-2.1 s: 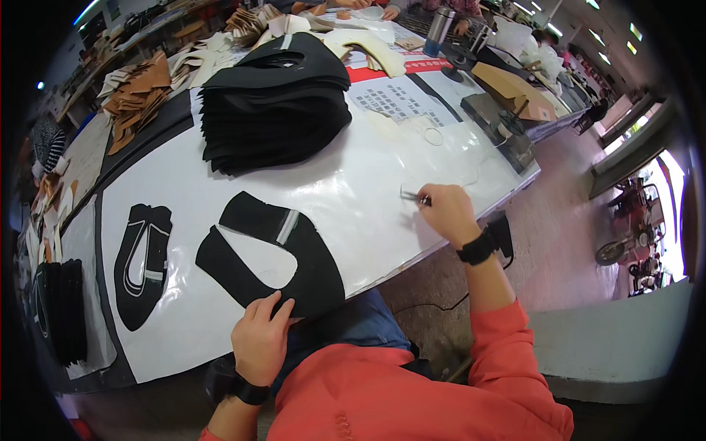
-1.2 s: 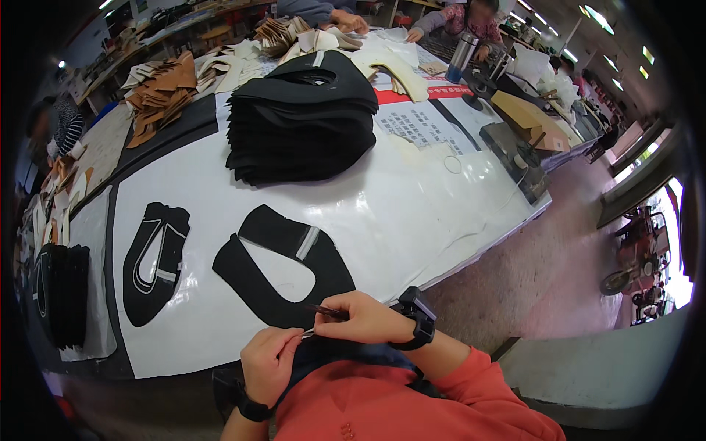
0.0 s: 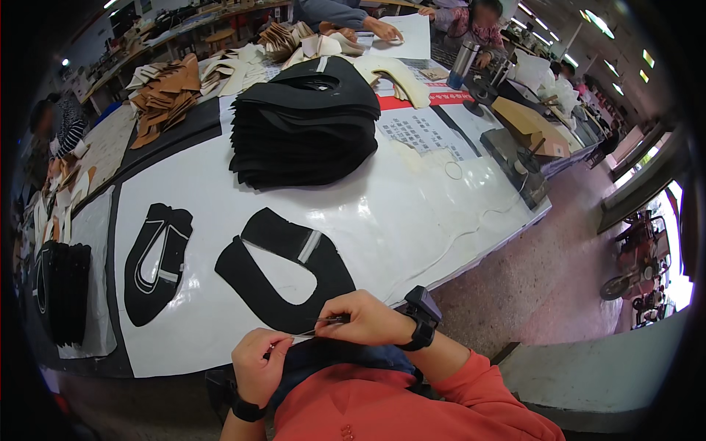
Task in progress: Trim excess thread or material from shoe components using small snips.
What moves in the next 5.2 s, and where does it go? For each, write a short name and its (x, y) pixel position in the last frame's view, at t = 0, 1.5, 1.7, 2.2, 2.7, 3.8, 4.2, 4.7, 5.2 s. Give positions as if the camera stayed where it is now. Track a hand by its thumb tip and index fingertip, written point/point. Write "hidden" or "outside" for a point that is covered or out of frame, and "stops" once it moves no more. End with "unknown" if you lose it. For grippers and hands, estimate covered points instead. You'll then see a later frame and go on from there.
small metal thread snips: (334, 320) (293, 209) (285, 231) (286, 253) (281, 270) (294, 264) (338, 306) (333, 312) (337, 321)
black U-shaped shoe upper: (325, 289) (348, 308) (349, 310) (350, 313) (348, 313) (348, 313) (327, 319) (319, 318) (367, 277)
thin white tape strip: (302, 334) (275, 236) (274, 256) (278, 284) (281, 297) (279, 275) (298, 284) stops
left hand: (288, 340)/(286, 338) (324, 354)/(311, 327) (317, 351)/(308, 324) (291, 334)/(278, 313) (288, 333)/(274, 314) (279, 307)/(283, 294) (277, 308)/(282, 293) (275, 304)/(281, 288) (277, 308)/(284, 284)
right hand: (322, 335)/(320, 328) (287, 224)/(293, 221) (282, 243)/(291, 241) (287, 268)/(292, 262) (289, 282)/(293, 278) (304, 267)/(294, 254) (348, 305)/(319, 288) (344, 311)/(325, 294) (343, 333)/(322, 295)

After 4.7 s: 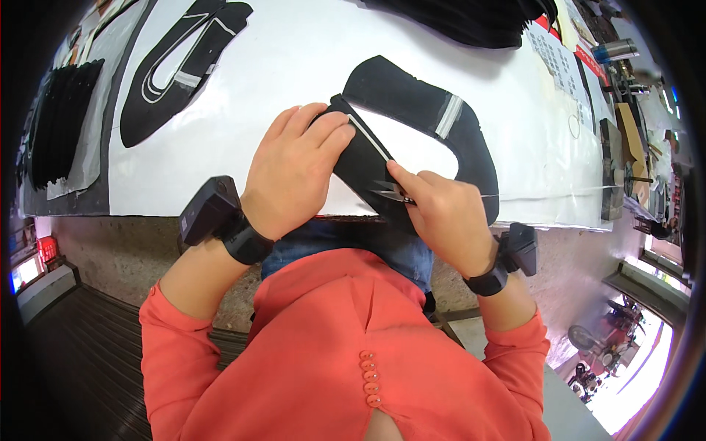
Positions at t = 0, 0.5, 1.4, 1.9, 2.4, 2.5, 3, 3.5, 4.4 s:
small metal thread snips: (395, 193) (394, 207) (432, 173) (434, 162) (439, 162) (436, 160) (438, 156) (445, 142) (424, 167)
black U-shaped shoe upper: (386, 198) (470, 176) (463, 139) (466, 132) (466, 132) (465, 130) (463, 126) (455, 120) (431, 212)
thin white tape strip: (371, 138) (372, 143) (395, 173) (396, 170) (415, 174) (415, 173) (419, 171) (427, 170) (409, 185)
left hand: (326, 152)/(345, 133) (325, 158)/(351, 130) (368, 204)/(382, 180) (365, 202)/(380, 180) (387, 206)/(408, 191) (388, 205)/(409, 191) (403, 203)/(420, 191) (411, 202)/(426, 192) (385, 214)/(402, 203)
right hand: (408, 198)/(397, 167) (392, 224)/(393, 165) (420, 182)/(425, 183) (424, 173)/(431, 174) (433, 174)/(436, 174) (431, 171)/(436, 171) (438, 174)/(442, 170) (441, 164)/(448, 159) (422, 183)/(430, 179)

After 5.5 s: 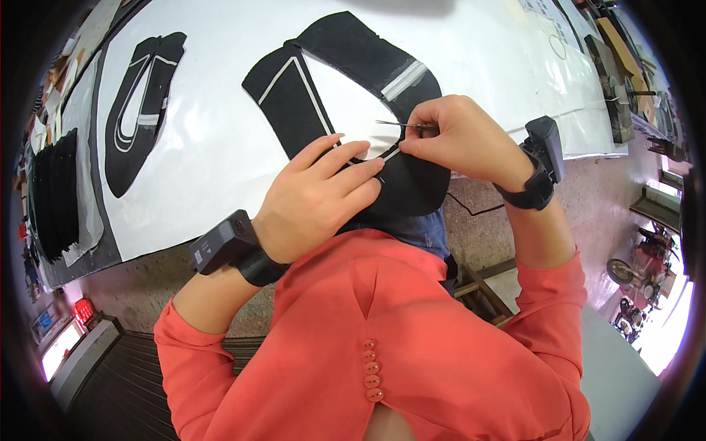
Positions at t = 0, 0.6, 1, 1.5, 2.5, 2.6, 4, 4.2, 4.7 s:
small metal thread snips: (411, 126) (413, 118) (417, 111) (395, 131) (390, 121) (389, 122) (398, 113) (398, 115) (405, 101)
black U-shaped shoe upper: (406, 185) (418, 181) (422, 176) (371, 192) (400, 178) (399, 178) (292, 166) (289, 163) (292, 168)
thin white tape strip: (389, 155) (400, 144) (403, 139) (361, 162) (379, 155) (379, 155) (383, 149) (383, 145) (390, 134)
left hand: (354, 196)/(369, 183) (375, 186)/(386, 175) (385, 180)/(396, 169) (327, 205)/(340, 183) (367, 196)/(385, 177) (368, 196)/(386, 175) (363, 198)/(374, 184) (368, 191)/(377, 178) (376, 189)/(382, 177)
right hand: (410, 144)/(419, 140) (414, 136)/(421, 131) (417, 131)/(421, 122) (399, 147)/(406, 138) (397, 139)/(405, 130) (397, 139)/(404, 130) (397, 136)/(404, 131) (397, 136)/(406, 131) (402, 123)/(411, 118)

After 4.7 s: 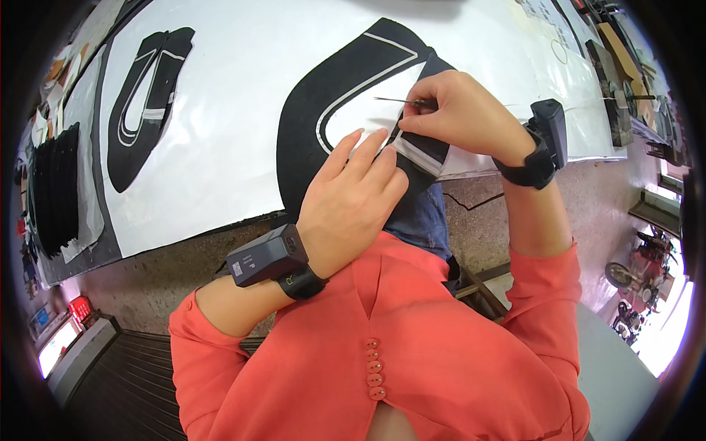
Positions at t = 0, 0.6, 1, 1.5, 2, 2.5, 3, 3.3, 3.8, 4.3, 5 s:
small metal thread snips: (413, 103) (415, 123) (419, 106) (442, 92) (425, 111) (444, 93) (440, 94) (448, 91) (463, 147) (464, 172) (454, 145)
black U-shaped shoe upper: (300, 165) (289, 175) (287, 174) (287, 173) (275, 185) (276, 179) (276, 161) (280, 143) (291, 126) (281, 141) (280, 142)
thin white tape strip: (397, 135) (394, 151) (398, 142) (410, 127) (406, 135) (414, 126) (420, 116) (423, 114) (441, 121) (439, 142) (427, 122)
left hand: (383, 188)/(389, 177) (369, 202)/(382, 185) (378, 193)/(390, 177) (376, 188)/(391, 173) (382, 187)/(398, 170) (382, 176)/(396, 168) (391, 158)/(415, 145) (394, 153)/(416, 139) (395, 146)/(418, 132) (394, 149)/(432, 132) (383, 147)/(411, 132)
right hand: (410, 124)/(417, 120) (414, 144)/(420, 143) (415, 126)/(422, 124) (426, 109)/(434, 103) (415, 131)/(426, 129) (432, 110)/(438, 109) (434, 111)/(440, 109) (436, 106)/(440, 102) (468, 147)/(464, 136) (467, 174)/(465, 152) (451, 151)/(459, 139)

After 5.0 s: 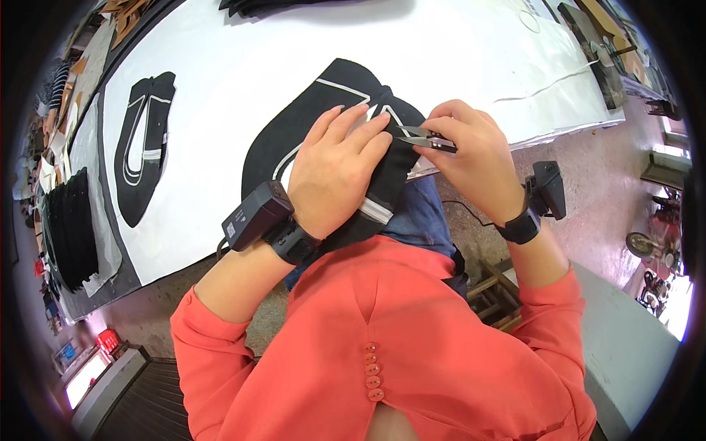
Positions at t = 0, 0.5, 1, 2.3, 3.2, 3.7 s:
small metal thread snips: (429, 139) (442, 110) (425, 164) (444, 153) (376, 174) (373, 137)
black U-shaped shoe upper: (263, 165) (262, 166) (261, 162) (263, 166) (277, 221) (183, 154)
thin white tape strip: (398, 121) (404, 107) (399, 128) (406, 137) (309, 217) (207, 150)
left hand: (361, 154)/(384, 134) (362, 153)/(385, 134) (361, 150)/(383, 132) (379, 158)/(403, 132) (213, 225)/(217, 202) (160, 163)/(162, 153)
right hand: (428, 145)/(433, 132) (438, 115)/(440, 104) (432, 158)/(422, 144) (435, 154)/(453, 155) (377, 189)/(387, 166) (355, 146)/(370, 138)

